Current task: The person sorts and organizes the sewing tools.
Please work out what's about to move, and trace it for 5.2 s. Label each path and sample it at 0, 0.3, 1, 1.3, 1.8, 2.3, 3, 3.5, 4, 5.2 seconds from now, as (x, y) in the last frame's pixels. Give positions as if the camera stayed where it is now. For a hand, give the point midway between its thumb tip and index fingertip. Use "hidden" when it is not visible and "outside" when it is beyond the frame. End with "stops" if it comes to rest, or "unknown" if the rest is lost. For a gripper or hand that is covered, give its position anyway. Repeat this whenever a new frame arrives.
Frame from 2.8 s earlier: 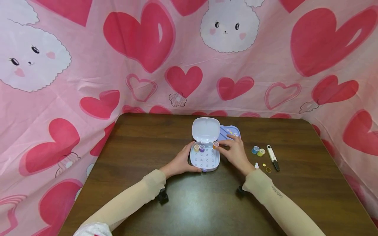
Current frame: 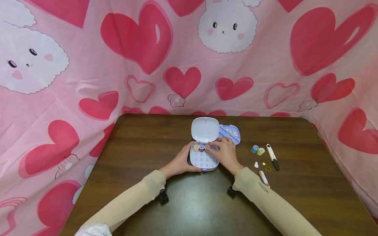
right hand: (207, 149) (207, 149) (212, 147) (217, 146) (227, 147) (238, 149) (254, 151) (263, 151) stops

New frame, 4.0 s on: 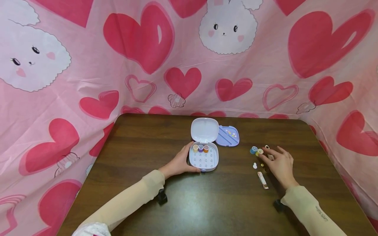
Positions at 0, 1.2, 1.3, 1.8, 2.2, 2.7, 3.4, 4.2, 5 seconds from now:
yellow thread spool: (259, 153) (260, 152) (260, 152) (260, 152) (257, 151) (250, 150) (241, 148) (231, 147) (221, 146)
right hand: (263, 153) (264, 153) (264, 154) (263, 154) (260, 152) (252, 152) (243, 150) (233, 149) (223, 147)

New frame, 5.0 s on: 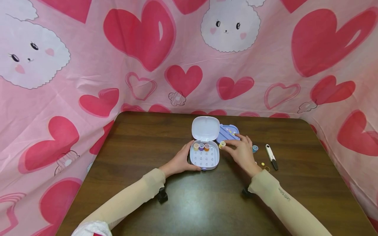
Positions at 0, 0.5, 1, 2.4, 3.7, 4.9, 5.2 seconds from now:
yellow thread spool: (222, 145) (216, 145) (214, 147) stops
right hand: (224, 146) (218, 146) (215, 148) (213, 148) stops

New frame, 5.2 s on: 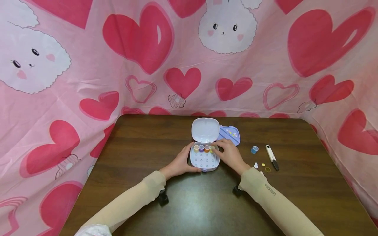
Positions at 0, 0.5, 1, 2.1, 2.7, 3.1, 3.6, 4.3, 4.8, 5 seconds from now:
blue thread spool: (255, 150) (255, 150) (255, 150) (255, 150) (254, 150) (255, 150) (254, 150) (245, 149) (238, 149) (235, 149)
right hand: (212, 149) (213, 148) (222, 149) (255, 148) (258, 150) (257, 150) (257, 150) (248, 149) (240, 149) (238, 149)

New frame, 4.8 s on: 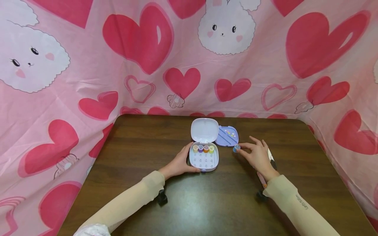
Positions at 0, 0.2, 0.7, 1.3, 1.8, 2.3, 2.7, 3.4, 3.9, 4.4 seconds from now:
blue thread spool: (236, 149) (233, 149) (226, 149) (216, 149) (208, 150) (204, 153) (200, 153) (196, 153) stops
right hand: (239, 149) (236, 149) (228, 149) (217, 150) (209, 151) (204, 153) (201, 154) (196, 155) stops

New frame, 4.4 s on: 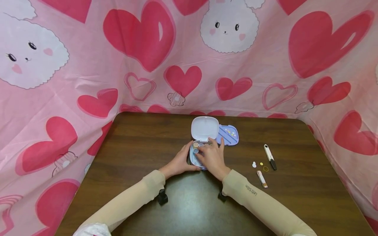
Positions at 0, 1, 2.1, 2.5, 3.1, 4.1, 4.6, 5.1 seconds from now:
right hand: (196, 153) (203, 152) (228, 142) (233, 140) (233, 140) (234, 141) (234, 143) (237, 146)

